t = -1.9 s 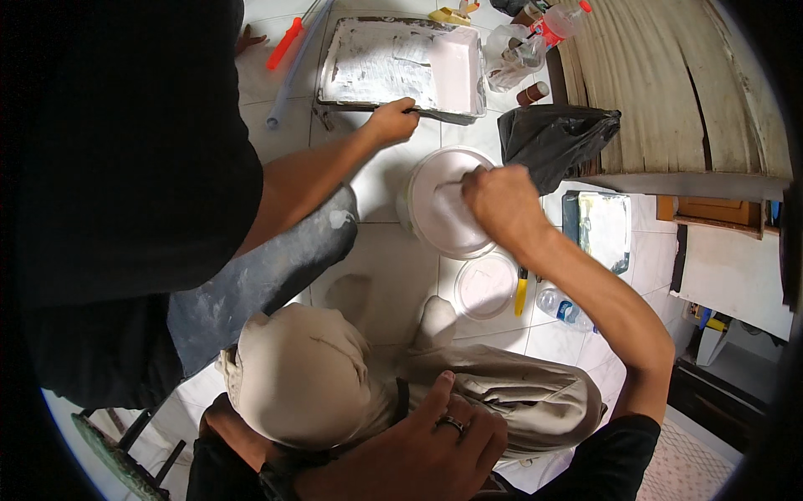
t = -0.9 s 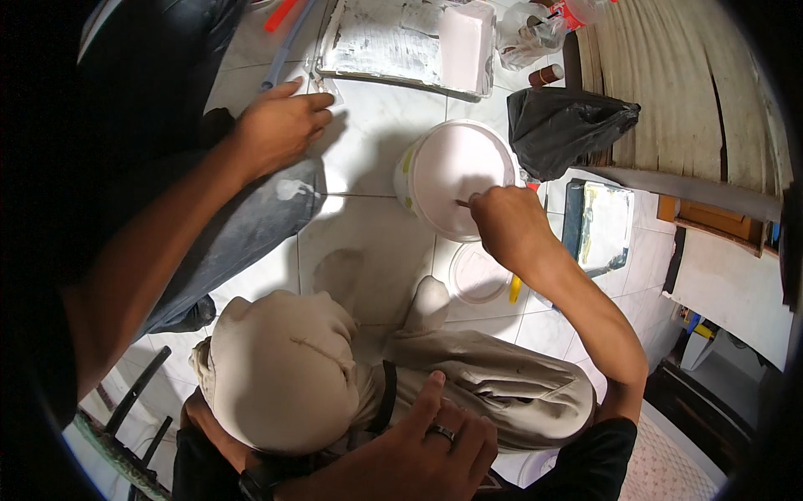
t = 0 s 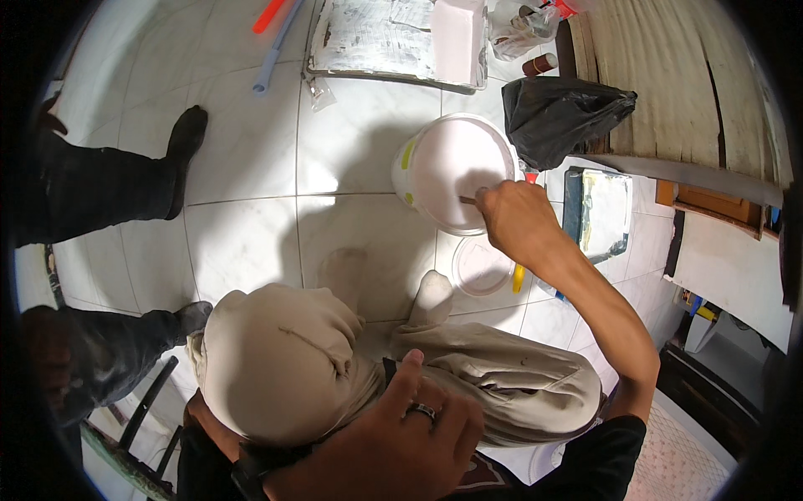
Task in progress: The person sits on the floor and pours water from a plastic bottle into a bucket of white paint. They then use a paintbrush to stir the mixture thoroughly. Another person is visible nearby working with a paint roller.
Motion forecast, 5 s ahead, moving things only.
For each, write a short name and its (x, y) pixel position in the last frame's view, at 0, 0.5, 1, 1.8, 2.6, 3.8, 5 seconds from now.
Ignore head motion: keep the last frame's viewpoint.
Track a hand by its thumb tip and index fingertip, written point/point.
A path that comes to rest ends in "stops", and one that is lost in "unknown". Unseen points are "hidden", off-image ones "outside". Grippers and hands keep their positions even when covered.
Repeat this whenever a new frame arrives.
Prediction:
thin wooden stirring stick: (468, 200) (497, 165) (460, 175) (469, 202) (462, 208) (470, 172) (482, 195)
thin wooden stirring stick: hidden hidden hidden hidden hidden (472, 168) (485, 193)
left hand: (456, 445)/(445, 412) (438, 415)/(453, 372) (407, 332)/(426, 290) (400, 244)/(416, 229) (231, 199)/(261, 188) (205, 223)/(245, 211) (217, 228)/(256, 217)
right hand: (492, 209)/(488, 207) (518, 187)/(516, 185) (472, 187)/(474, 194) (491, 230)/(488, 231) (468, 230)/(470, 231) (484, 194)/(482, 195) (510, 224)/(505, 227)

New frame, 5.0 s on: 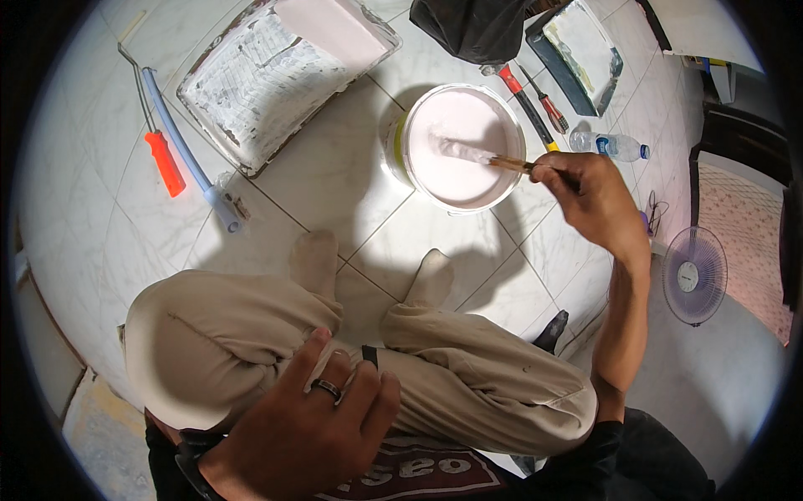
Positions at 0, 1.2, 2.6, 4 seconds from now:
thin wooden stirring stick: (496, 162) (455, 174) (491, 125) (463, 185)
thin wooden stirring stick: (496, 158) hidden hidden (463, 180)
right hand: (539, 174)/(535, 175) (478, 172)/(481, 172) (514, 136)/(514, 138) (476, 186)/(483, 187)

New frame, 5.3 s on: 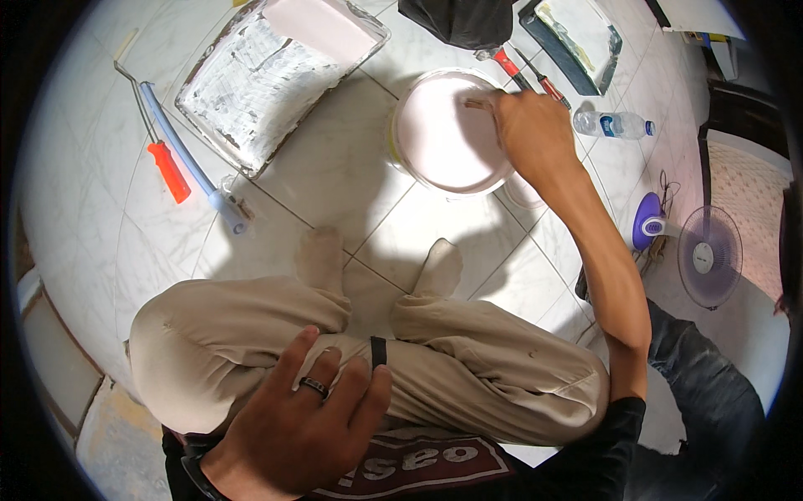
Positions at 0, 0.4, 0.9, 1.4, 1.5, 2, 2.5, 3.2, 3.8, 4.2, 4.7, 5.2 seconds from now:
thin wooden stirring stick: (478, 105) (482, 167) (453, 116) (493, 162) (485, 169) (446, 121) (491, 138) (500, 149) (452, 149) (491, 127) (488, 150) (514, 141)
thin wooden stirring stick: (478, 100) (482, 160) (451, 110) (493, 155) (485, 163) (444, 115) (468, 126) (500, 142) (451, 140) (491, 121) (488, 142) (497, 138)
left hand: (362, 404)/(375, 378) (357, 408)/(373, 381) (362, 408)/(374, 384) (362, 407)/(376, 380) (362, 407)/(376, 380) (364, 406)/(379, 381) (362, 406)/(376, 380) (366, 413)/(377, 387) (366, 411)/(376, 386) (362, 412)/(374, 386) (337, 306)/(364, 262) (502, 154)/(520, 136)
right hand: (505, 120)/(504, 119) (501, 165)/(508, 168) (479, 121)/(485, 122) (514, 164)/(518, 167) (505, 171)/(512, 175) (472, 124)/(475, 123) (514, 153)/(514, 152) (534, 148)/(529, 154) (487, 152)/(483, 144) (519, 138)/(515, 130) (502, 147)/(512, 149) (507, 146)/(503, 145)

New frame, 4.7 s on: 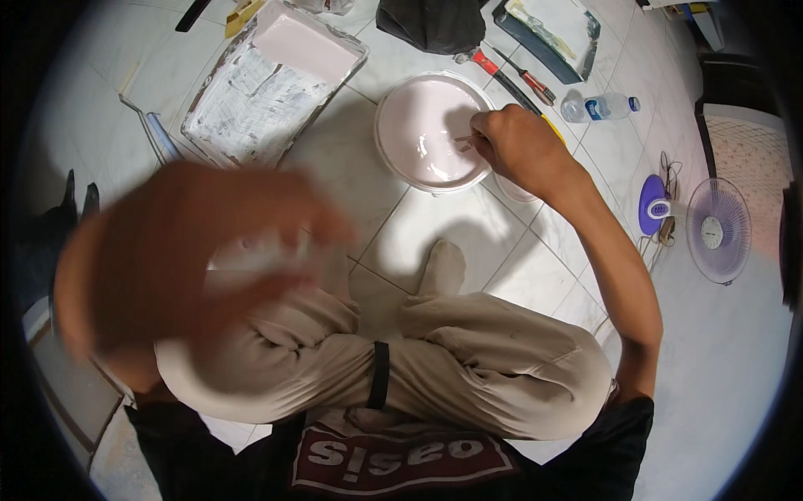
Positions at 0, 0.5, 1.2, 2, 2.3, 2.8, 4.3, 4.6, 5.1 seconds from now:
thin wooden stirring stick: (467, 145) (489, 132) (487, 124) (484, 136) (446, 159) (477, 120) (434, 137) (484, 126) (466, 99)
thin wooden stirring stick: (465, 138) (471, 132) (449, 100) (437, 110) (432, 114) (425, 77) (437, 87) (425, 80) (447, 135)
left hand: (314, 276)/(336, 238) (478, 146)/(494, 127) (432, 103)/(436, 98) (426, 96)/(430, 91) (422, 127)/(426, 122) (434, 85)/(432, 82) (433, 95)/(432, 93) (424, 86)/(422, 84) (440, 142)/(446, 136)
right hand: (479, 140)/(490, 141) (482, 138)/(479, 138) (480, 126)/(481, 124) (478, 140)/(477, 134) (448, 160)/(449, 161) (479, 129)/(478, 123) (438, 140)/(435, 137) (484, 124)/(483, 124) (463, 107)/(460, 106)

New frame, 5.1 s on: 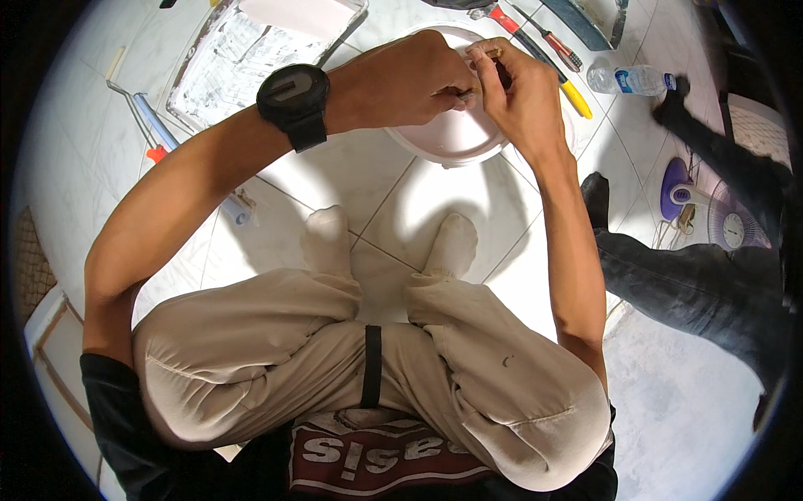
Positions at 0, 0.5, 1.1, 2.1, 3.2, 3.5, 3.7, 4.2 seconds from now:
thin wooden stirring stick: (484, 54) (457, 122) (430, 111) (487, 100) (499, 73) (485, 99) (465, 113) (497, 74)
thin wooden stirring stick: (462, 95) (459, 35) (465, 31) (439, 53) (439, 41) (438, 67) (447, 80) (439, 37)
left hand: (453, 103)/(459, 96) (453, 45)/(447, 43) (463, 41)/(462, 35) (439, 57)/(443, 54) (449, 46)/(450, 43) (439, 75)/(442, 67) (442, 91)/(447, 81) (449, 46)/(449, 43)
right hand: (481, 63)/(477, 61) (458, 127)/(457, 122) (437, 118)/(431, 110) (491, 95)/(485, 93) (500, 75)/(496, 72) (484, 101)/(486, 101) (469, 111)/(468, 112) (500, 78)/(497, 75)

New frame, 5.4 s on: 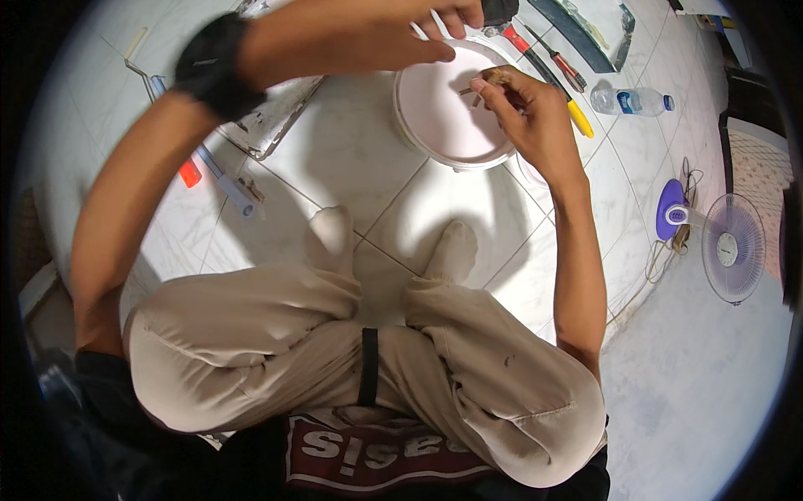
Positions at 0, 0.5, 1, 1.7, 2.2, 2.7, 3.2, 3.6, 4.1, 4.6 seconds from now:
thin wooden stirring stick: (479, 88) (462, 63) (470, 116) (484, 92) (460, 72) (502, 124) (456, 79) (491, 116) (447, 70) (460, 117)
thin wooden stirring stick: (481, 98) (462, 73) (469, 127) (484, 99) (465, 81) hidden hidden hidden hidden hidden
left hand: (444, 59)/(465, 35) (369, 414)/(380, 370) (388, 434)/(397, 387) (378, 424)/(388, 371) (386, 423)/(390, 373) (379, 418)/(385, 367) (381, 424)/(384, 371) (381, 422)/(385, 367) (367, 426)/(376, 371) (374, 425)/(378, 372)
right hand: (474, 91)/(483, 95) (465, 68)/(469, 69) (469, 122)/(480, 128) (490, 107)/(498, 104) (468, 76)/(467, 68) (501, 127)/(504, 124) (468, 80)/(464, 73) (490, 118)/(494, 113) (459, 69)/(457, 67) (457, 113)/(464, 117)

